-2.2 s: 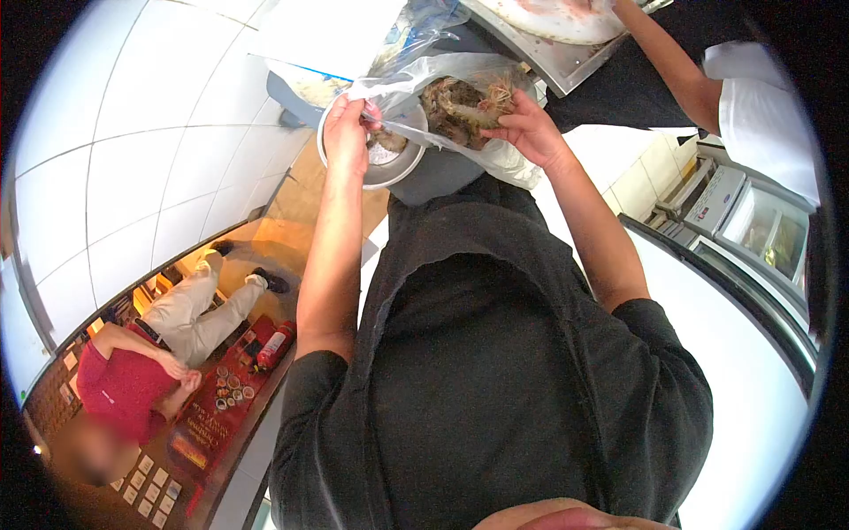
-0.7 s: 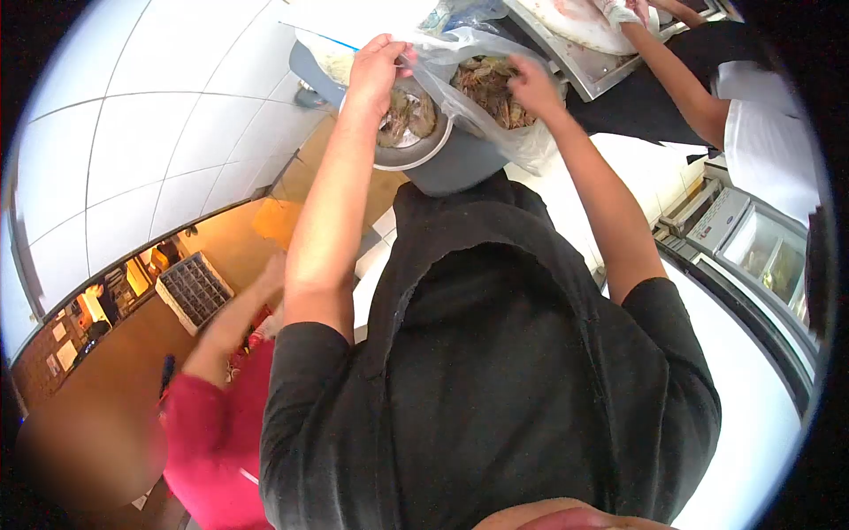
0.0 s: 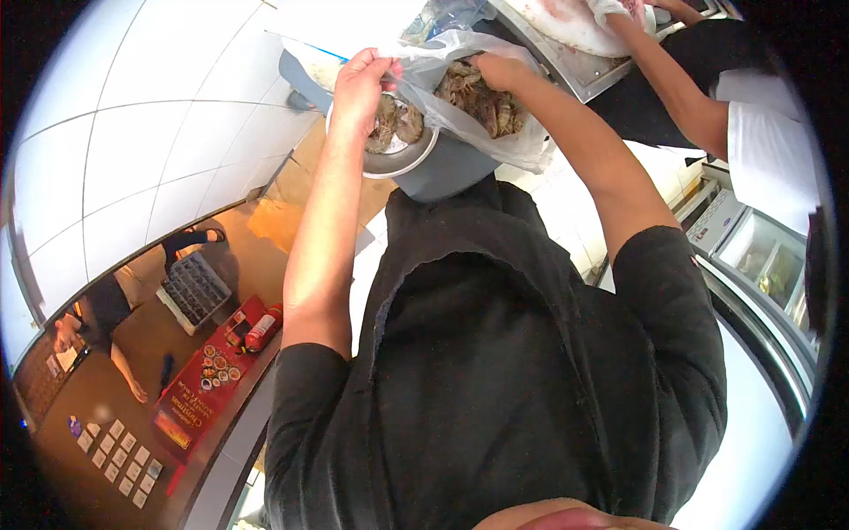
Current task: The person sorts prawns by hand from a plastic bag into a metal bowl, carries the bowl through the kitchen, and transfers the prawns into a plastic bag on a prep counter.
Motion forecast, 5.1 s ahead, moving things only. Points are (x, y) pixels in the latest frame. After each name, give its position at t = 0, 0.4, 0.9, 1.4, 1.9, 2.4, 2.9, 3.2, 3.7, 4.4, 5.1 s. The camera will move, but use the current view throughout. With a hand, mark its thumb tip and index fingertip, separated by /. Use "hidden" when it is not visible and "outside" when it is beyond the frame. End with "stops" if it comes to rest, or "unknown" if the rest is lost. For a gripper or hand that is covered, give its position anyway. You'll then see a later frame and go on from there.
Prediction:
raw prawn: hidden (484, 67) (384, 137) hidden hidden hidden hidden hidden hidden hidden hidden
raw prawn: hidden hidden hidden hidden hidden (475, 96) (478, 110) (477, 124) (381, 138) stops
raw prawn: hidden hidden hidden hidden hidden hidden hidden hidden hidden (443, 79) (491, 78)
left hand: (387, 58)/(397, 59) (382, 60)/(391, 60) (391, 47)/(399, 48) (392, 41)/(401, 43) (396, 44)/(406, 46) (382, 43)/(392, 44) (382, 47)/(391, 46) (378, 51)/(387, 53) (378, 51)/(387, 51) (370, 57)/(379, 57) (378, 47)/(386, 46)
right hand: (481, 71)/(473, 66) (488, 73)/(491, 64) (399, 152)/(407, 144) (482, 74)/(482, 65) (482, 61)/(482, 59) (485, 88)/(465, 76) (489, 104)/(478, 90) (476, 119)/(479, 113) (455, 91)/(451, 83) (452, 85)/(450, 80) (502, 105)/(486, 73)

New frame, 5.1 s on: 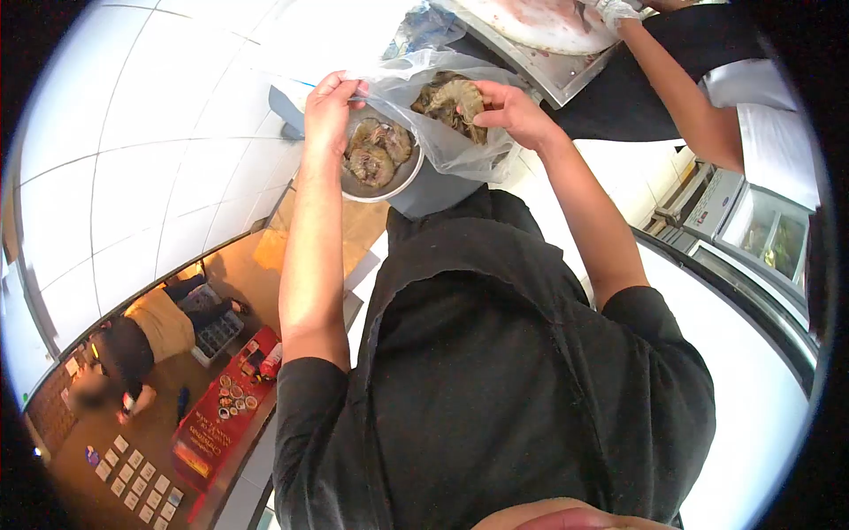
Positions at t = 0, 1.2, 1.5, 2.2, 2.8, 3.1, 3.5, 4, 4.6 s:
raw prawn: (462, 95) (395, 134) (395, 134) hidden hidden hidden hidden hidden hidden
raw prawn: hidden hidden hidden hidden (466, 121) (475, 116) (465, 94) (458, 97) hidden
left hand: (353, 79)/(361, 78) (357, 81)/(363, 79) (363, 82)/(371, 81) (364, 91)/(373, 90) (365, 107)/(372, 107) (369, 102)/(377, 103) (369, 109)/(378, 108) (367, 110)/(375, 108) (368, 118)/(376, 115)
right hand: (477, 120)/(459, 91) (478, 75)/(482, 58) (437, 98)/(444, 94) (460, 99)/(462, 88) (475, 133)/(469, 120) (487, 130)/(475, 112) (479, 105)/(476, 96) (473, 97)/(473, 93) (471, 120)/(469, 110)

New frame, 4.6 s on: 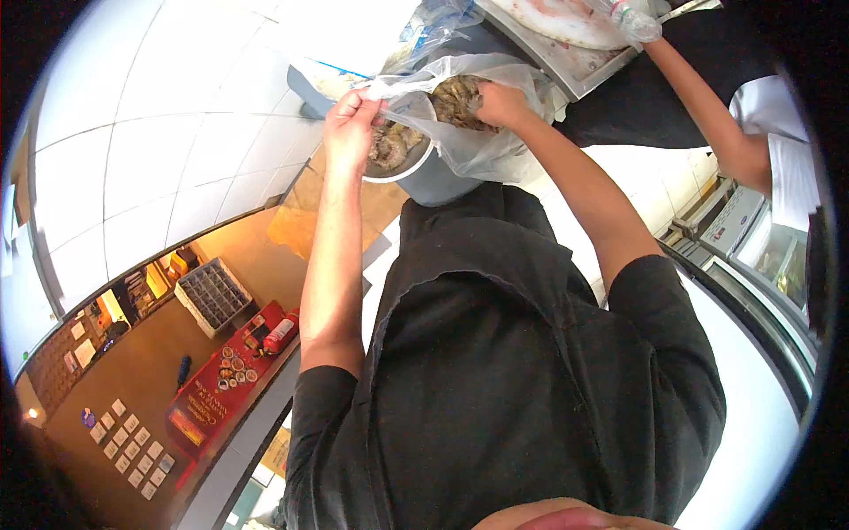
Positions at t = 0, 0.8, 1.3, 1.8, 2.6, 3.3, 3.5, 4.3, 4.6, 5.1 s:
raw prawn: hidden hidden hidden (495, 111) (380, 143) hidden hidden hidden hidden hidden
raw prawn: hidden hidden hidden hidden hidden hidden hidden (515, 125) (493, 127) (396, 151)
left hand: (374, 96)/(383, 94) (372, 88)/(381, 87) (401, 96)/(409, 99) (390, 99)/(399, 100) (364, 84)/(374, 84) (395, 95)/(401, 92) (399, 103)/(404, 101) (382, 103)/(389, 99) (380, 91)/(387, 89) (367, 82)/(374, 80)
right hand: (484, 106)/(483, 97) (486, 126)/(486, 124) (499, 122)/(509, 123) (494, 116)/(509, 114) (391, 141)/(391, 127) (534, 150)/(534, 138) (516, 142)/(519, 135) (520, 127)/(523, 111) (512, 134)/(504, 111) (409, 151)/(403, 136)

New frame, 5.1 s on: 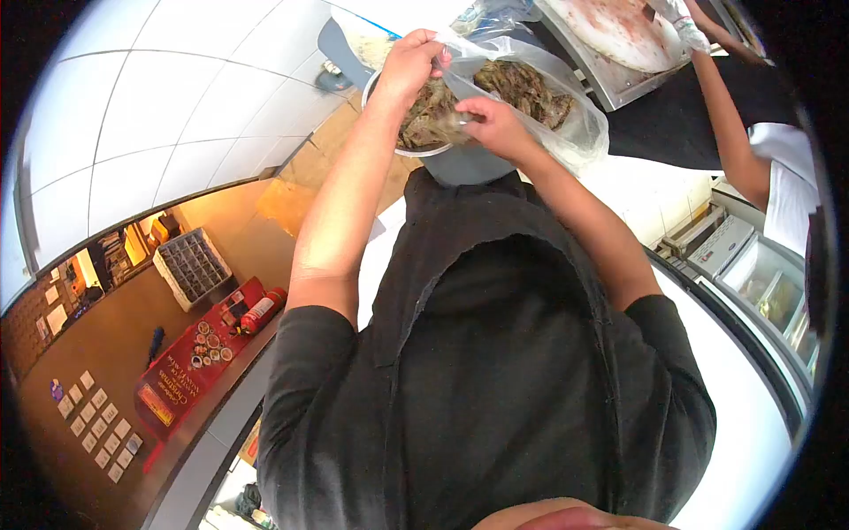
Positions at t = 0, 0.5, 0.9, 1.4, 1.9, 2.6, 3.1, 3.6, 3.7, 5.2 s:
clear plastic bag of prawns: (524, 97) (525, 101) (519, 78) (521, 92) (526, 70) (533, 63) (533, 65) (536, 69) (536, 69) (528, 70)
raw prawn: hidden hidden hidden hidden hidden (489, 54) (517, 62) hidden hidden hidden
left hand: (440, 46)/(446, 44) (457, 51)/(459, 47) (447, 45)/(451, 36) (439, 47)/(445, 46) (469, 28)/(477, 33) (456, 21)/(465, 21) (441, 23)/(448, 27) (455, 28)/(465, 33) (459, 32)/(467, 36) (438, 24)/(446, 24)
right hand: (462, 124)/(456, 109) (593, 127)/(614, 117) (579, 68)/(569, 57) (592, 93)/(593, 94) (554, 31)/(551, 12) (500, 58)/(491, 44) (523, 70)/(510, 58) (532, 69)/(535, 61) (529, 62)/(538, 59) (489, 101)/(473, 92)

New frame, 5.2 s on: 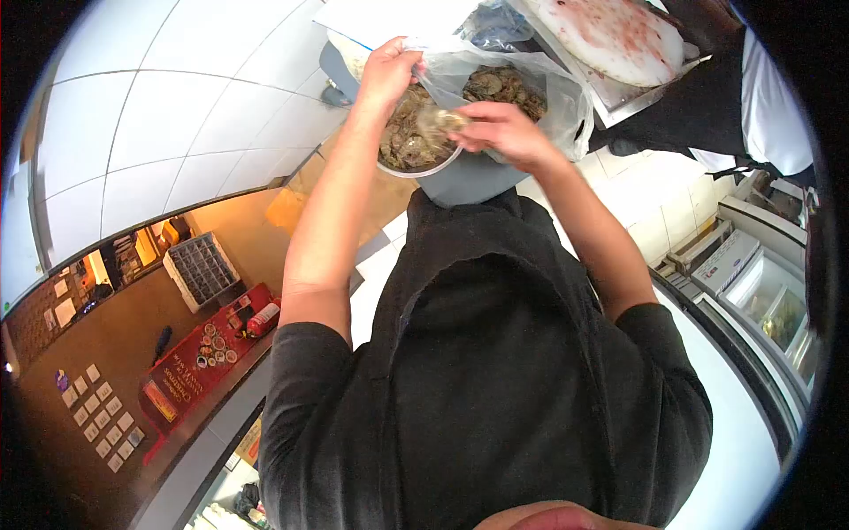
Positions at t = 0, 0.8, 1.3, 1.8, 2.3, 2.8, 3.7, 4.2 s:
clear plastic bag of prawns: (508, 95) (510, 108) (509, 116) (510, 97) stops
left hand: (418, 53)/(426, 52) (432, 76)/(438, 76) (431, 68)/(437, 71) (434, 49)/(441, 50) (435, 41)/(445, 34) (429, 47)/(440, 41) unknown
right hand: (466, 129)/(452, 120) (549, 161)/(544, 155) (524, 135)/(524, 125) (519, 87)/(510, 77) (498, 65)/(503, 69) (495, 64)/(492, 56) (521, 111)/(507, 96) (532, 128)/(527, 111)

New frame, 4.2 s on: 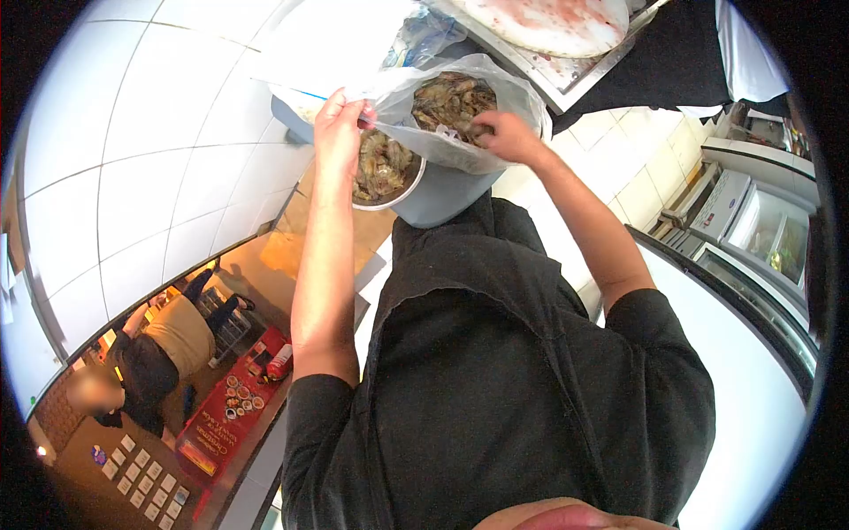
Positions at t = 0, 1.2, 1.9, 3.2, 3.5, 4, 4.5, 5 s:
clear plastic bag of prawns: (454, 111) (459, 123) (456, 119) (462, 145) (459, 149) (451, 151) (438, 140) (429, 139)
left hand: (359, 98)/(368, 95) (372, 109)/(379, 101) (369, 103)/(378, 97) (385, 130)/(395, 122) (385, 151)/(395, 145) (370, 145)/(380, 142) (357, 123)/(360, 123) (339, 118)/(348, 114)
right hand: (486, 135)/(478, 118) (504, 120)/(504, 114) (471, 154)/(457, 133) (512, 156)/(508, 147) (490, 170)/(485, 156) (493, 165)/(493, 160) (353, 188)/(352, 186) (507, 122)/(517, 108)

